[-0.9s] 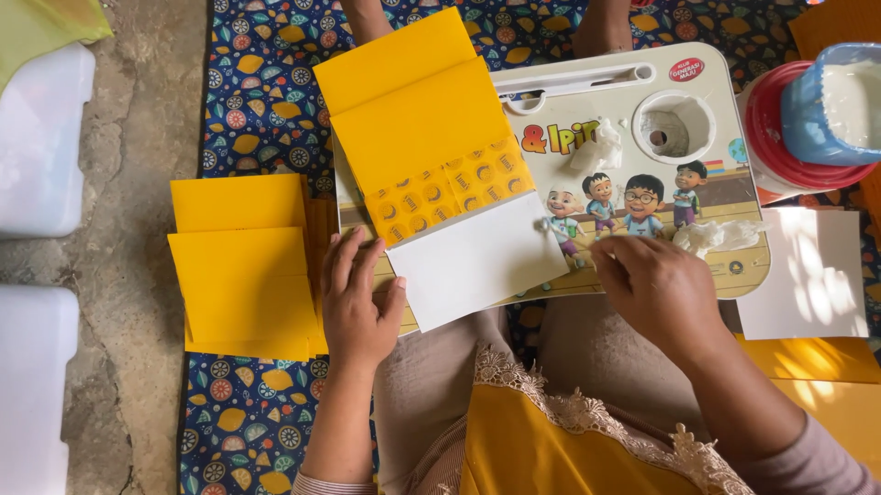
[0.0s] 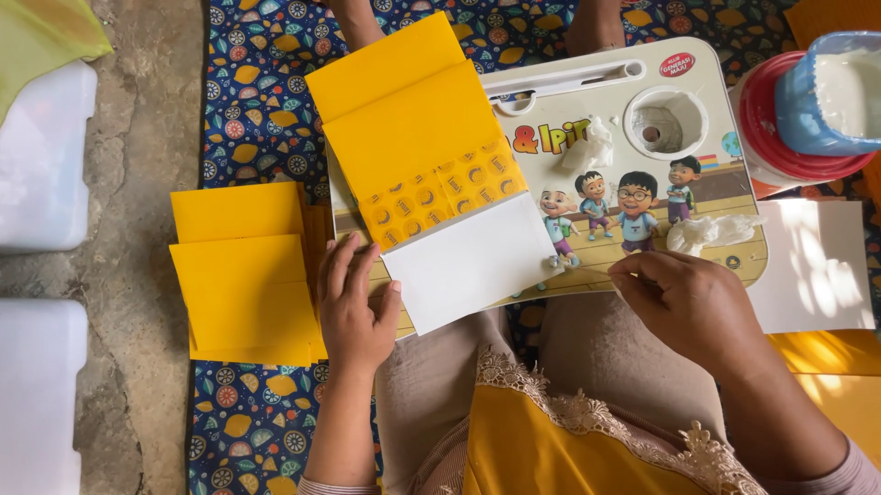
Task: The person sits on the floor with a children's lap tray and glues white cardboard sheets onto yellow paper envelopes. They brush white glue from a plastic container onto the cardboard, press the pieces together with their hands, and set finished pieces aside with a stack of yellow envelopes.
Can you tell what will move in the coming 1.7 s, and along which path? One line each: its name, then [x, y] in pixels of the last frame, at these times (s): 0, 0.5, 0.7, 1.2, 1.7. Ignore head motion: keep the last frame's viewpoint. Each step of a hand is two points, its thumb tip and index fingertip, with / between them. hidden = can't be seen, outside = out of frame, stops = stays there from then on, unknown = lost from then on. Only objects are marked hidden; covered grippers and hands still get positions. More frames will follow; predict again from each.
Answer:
right hand: [626, 278]/[626, 273] [620, 279]/[620, 275] [622, 274]/[623, 273] [630, 259]/[627, 253] [626, 260]/[623, 253]

